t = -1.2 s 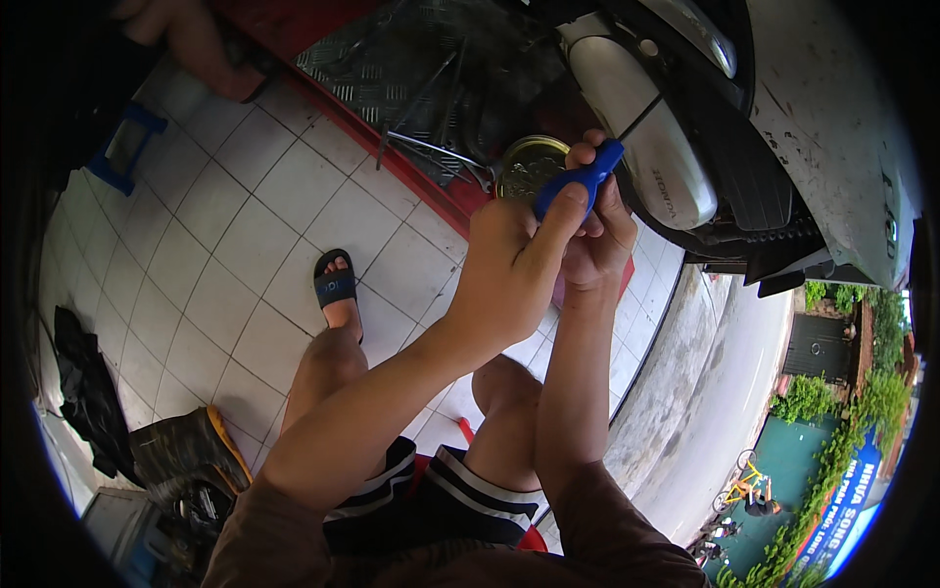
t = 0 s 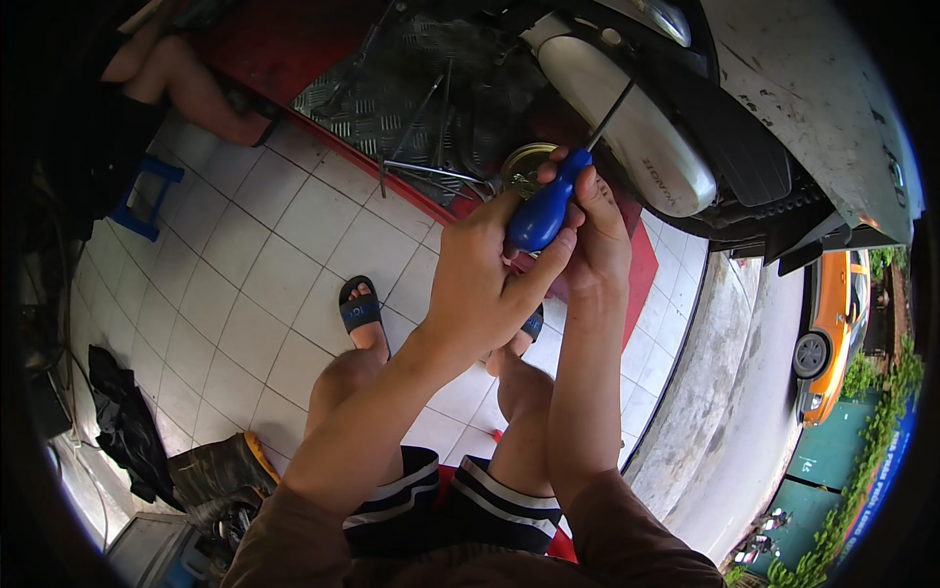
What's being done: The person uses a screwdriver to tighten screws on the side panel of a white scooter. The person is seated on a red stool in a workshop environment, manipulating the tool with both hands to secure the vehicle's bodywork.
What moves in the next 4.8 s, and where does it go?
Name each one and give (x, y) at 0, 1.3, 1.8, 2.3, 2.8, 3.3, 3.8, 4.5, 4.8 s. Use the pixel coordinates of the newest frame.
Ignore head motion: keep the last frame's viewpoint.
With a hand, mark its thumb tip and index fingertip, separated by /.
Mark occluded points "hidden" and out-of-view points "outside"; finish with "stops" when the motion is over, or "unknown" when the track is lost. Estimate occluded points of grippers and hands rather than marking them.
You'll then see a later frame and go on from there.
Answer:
blue-handled screwdriver: (567, 175) (589, 186) (585, 183) (584, 186) (584, 187) (587, 188) (588, 191) (598, 198) (584, 186)
left hand: (566, 235)/(536, 234) (587, 249)/(540, 253) (591, 252)/(540, 223) (582, 240)/(545, 240) (590, 249)/(550, 239) (591, 246)/(549, 228) (584, 239)/(554, 249) (593, 263)/(557, 230) (572, 230)/(552, 229)
right hand: (597, 169)/(556, 153) (619, 182)/(572, 160) (605, 176)/(571, 166) (601, 176)/(569, 166) (607, 181)/(571, 163) (609, 202)/(567, 167) (612, 203)/(577, 159) (639, 209)/(583, 164) (616, 192)/(575, 155)

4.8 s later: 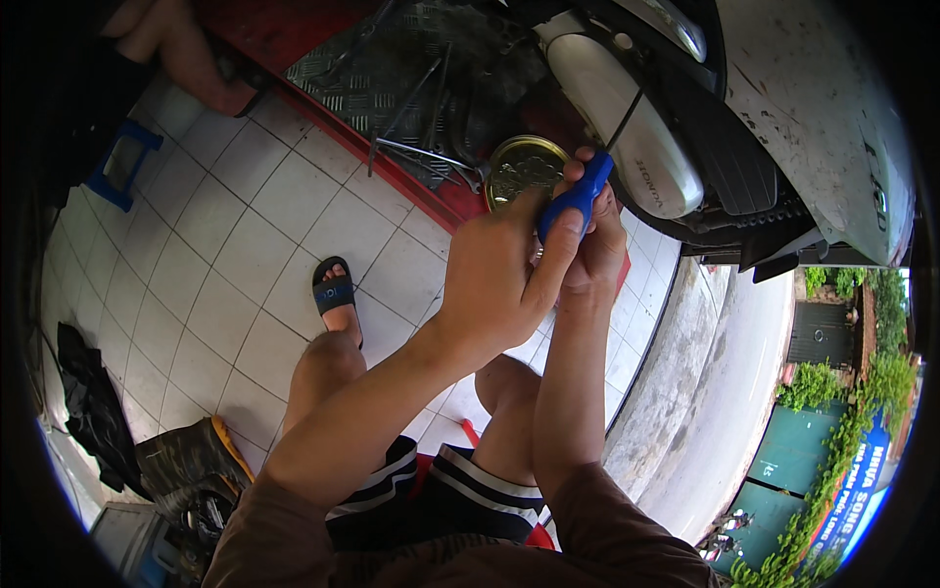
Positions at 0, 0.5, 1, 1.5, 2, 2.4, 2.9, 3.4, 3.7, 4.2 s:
blue-handled screwdriver: (592, 179) (604, 193) (604, 194) (600, 192) (601, 198) (599, 194) (596, 191) (599, 196) (595, 188) (615, 197)
left hand: (583, 219)/(557, 218) (607, 251)/(556, 249) (606, 255)/(559, 251) (602, 247)/(564, 251) (600, 256)/(561, 245) (604, 257)/(561, 231) (604, 252)/(556, 241) (609, 264)/(557, 252) (598, 246)/(548, 264) (591, 240)/(557, 240)
right hand: (620, 188)/(581, 149) (644, 192)/(591, 155) (648, 201)/(594, 153) (633, 209)/(581, 158) (643, 202)/(586, 174) (635, 195)/(582, 154) (641, 195)/(579, 155) (645, 206)/(583, 185) (618, 197)/(593, 150) (640, 206)/(605, 162)

